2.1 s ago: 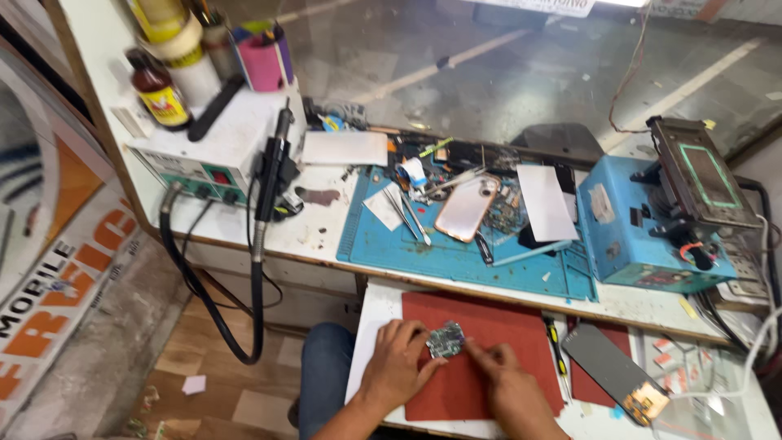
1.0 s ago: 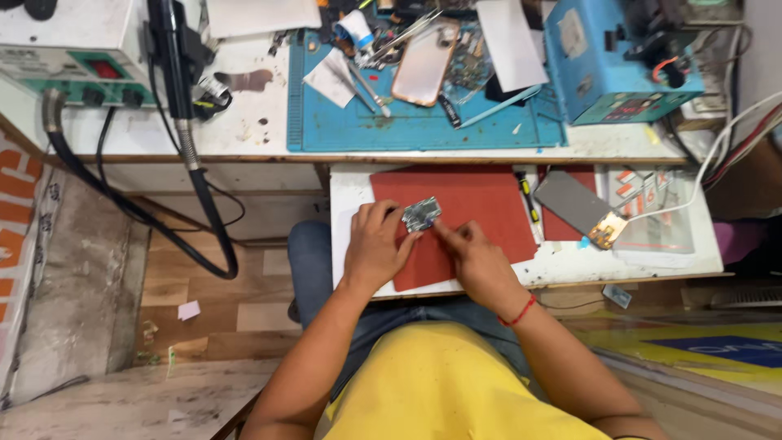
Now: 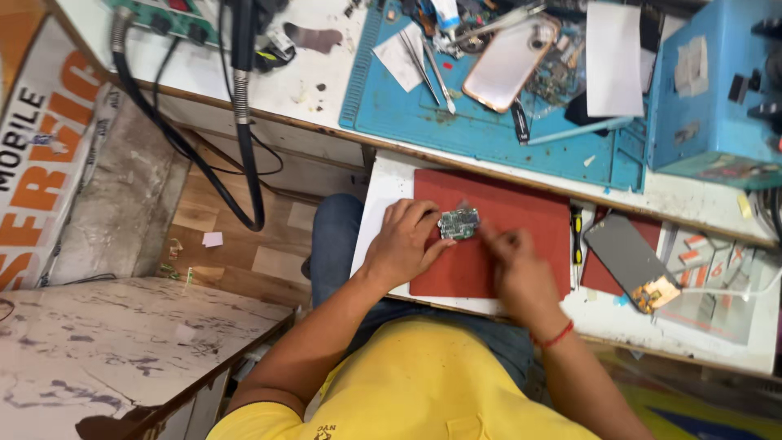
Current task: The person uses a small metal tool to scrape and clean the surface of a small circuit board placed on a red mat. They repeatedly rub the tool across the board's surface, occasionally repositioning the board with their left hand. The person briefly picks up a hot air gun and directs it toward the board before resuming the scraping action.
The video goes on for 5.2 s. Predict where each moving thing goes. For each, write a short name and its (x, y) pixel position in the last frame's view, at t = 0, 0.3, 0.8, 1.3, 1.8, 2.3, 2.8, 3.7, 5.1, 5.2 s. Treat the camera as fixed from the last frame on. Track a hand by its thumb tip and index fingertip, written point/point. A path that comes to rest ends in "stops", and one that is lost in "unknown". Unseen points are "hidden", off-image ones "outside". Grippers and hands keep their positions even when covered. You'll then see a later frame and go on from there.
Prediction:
small purple-handled cleaning brush: (470, 213) (473, 211) (470, 216) (460, 236) (462, 230) (472, 208) (476, 211) (458, 227) (453, 232) (473, 209)
right hand: (501, 259)/(481, 227) (501, 258)/(484, 224) (500, 268)/(478, 230) (491, 274)/(470, 242) (493, 277)/(468, 235) (493, 256)/(478, 219) (501, 269)/(481, 228) (488, 269)/(465, 230) (492, 264)/(470, 228) (495, 258)/(477, 223)

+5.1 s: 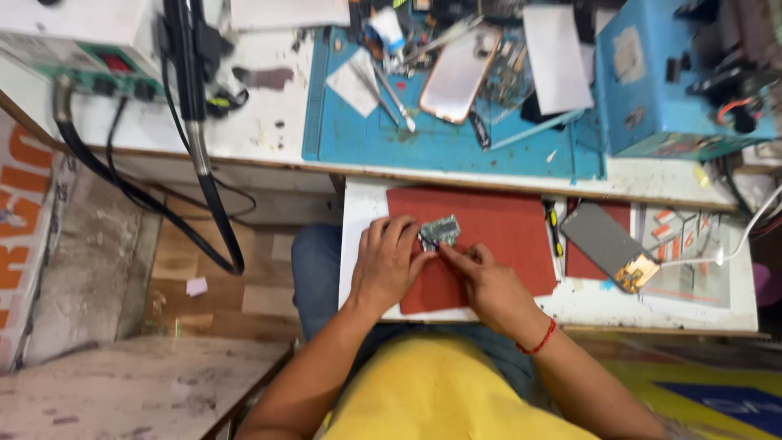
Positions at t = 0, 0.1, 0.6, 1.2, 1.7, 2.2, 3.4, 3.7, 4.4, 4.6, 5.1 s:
small purple-handled cleaning brush: (435, 243) (450, 217) (452, 215) (448, 228) (451, 212) (450, 210) (445, 216) (439, 236) (452, 217) (455, 210) (453, 204)

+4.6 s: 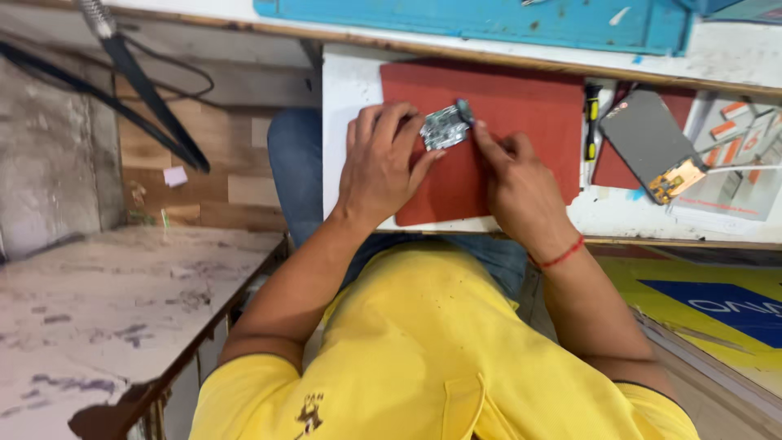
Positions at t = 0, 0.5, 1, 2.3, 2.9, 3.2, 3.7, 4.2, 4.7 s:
small green circuit board: (445, 126) (446, 130) (444, 135) (445, 134) (443, 136) (443, 142) (479, 145) (474, 148) (470, 145)
small purple-handled cleaning brush: (468, 115) (466, 107) (459, 133) (453, 148) (468, 116) (469, 123) (491, 148) (477, 158) (467, 161)
left hand: (437, 166)/(422, 126) (437, 164)/(421, 126) (437, 166)/(422, 126) (433, 161)/(417, 124) (436, 164)/(416, 123) (435, 171)/(413, 138) (463, 170)/(449, 134) (454, 177)/(438, 127) (451, 173)/(432, 127)
right hand: (500, 183)/(477, 139) (495, 176)/(465, 135) (494, 183)/(461, 144) (485, 192)/(458, 145) (492, 177)/(471, 138) (497, 181)/(473, 141) (520, 190)/(492, 156) (512, 194)/(484, 158) (502, 191)/(481, 155)

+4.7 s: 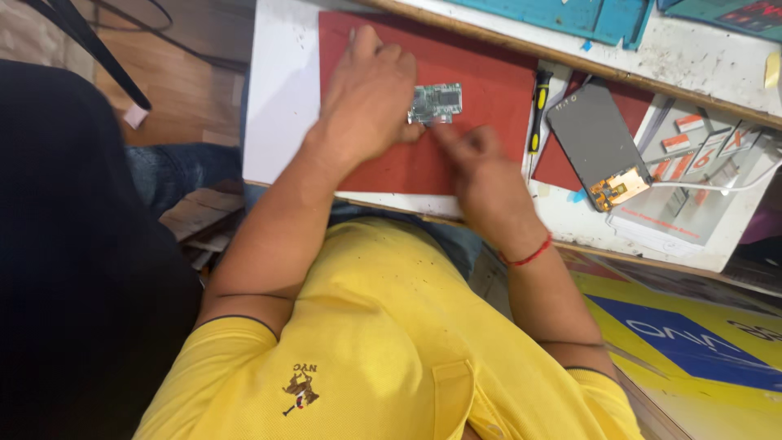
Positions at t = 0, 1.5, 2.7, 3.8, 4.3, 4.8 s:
small green circuit board: (435, 104) (435, 103) (413, 82) (414, 83) stops
small purple-handled cleaning brush: (428, 119) (428, 117) (406, 103) (425, 82) (413, 103) (409, 106)
left hand: (412, 132)/(397, 77) (416, 135)/(400, 86) (395, 116)/(383, 67) stops
right hand: (459, 156)/(443, 114) (462, 165)/(444, 119) (454, 151)/(424, 104) (453, 145)/(426, 97) (458, 144)/(427, 95) (454, 154)/(428, 105)

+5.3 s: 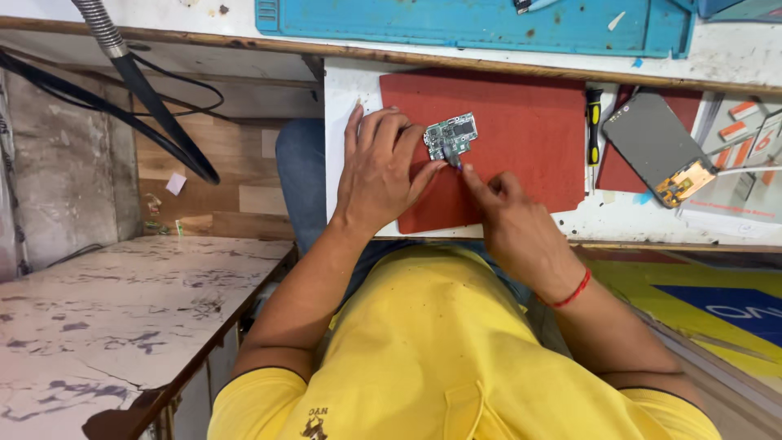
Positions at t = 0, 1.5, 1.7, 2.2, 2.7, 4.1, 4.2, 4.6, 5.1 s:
small purple-handled cleaning brush: (453, 158) (461, 116) (456, 120) (459, 118) (457, 118) (432, 154) (458, 127) (435, 156) (432, 154)
right hand: (497, 204)/(465, 154) (490, 181)/(458, 139) (487, 175)/(460, 135) (485, 174)/(461, 136) (486, 180)/(458, 143) (475, 187)/(451, 151) (481, 177)/(463, 141) (481, 189)/(451, 153) (479, 187)/(449, 155)

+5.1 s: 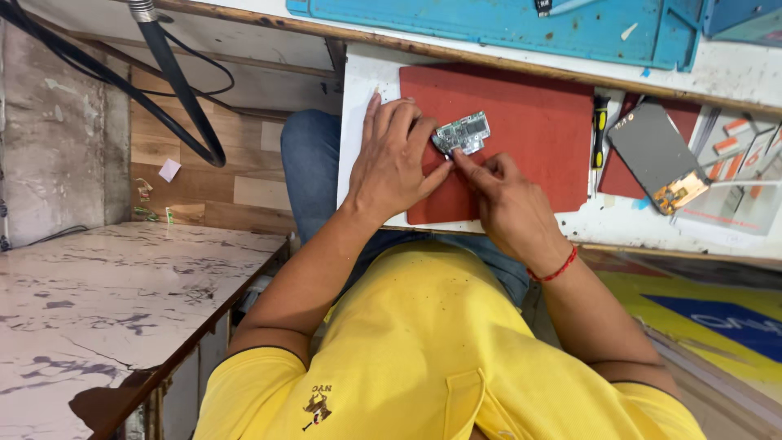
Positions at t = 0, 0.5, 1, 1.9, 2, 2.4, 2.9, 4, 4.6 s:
small purple-handled cleaning brush: (448, 147) (451, 149) (450, 153) (477, 126) (452, 159) (466, 135) (465, 146) (467, 146) (475, 129)
right hand: (492, 182)/(465, 148) (498, 186)/(471, 151) (496, 188)/(464, 143) (492, 179)/(475, 139) (486, 188)/(462, 148) (490, 176)/(469, 133) (491, 177)/(467, 133) (495, 186)/(468, 151) (499, 174)/(477, 133)

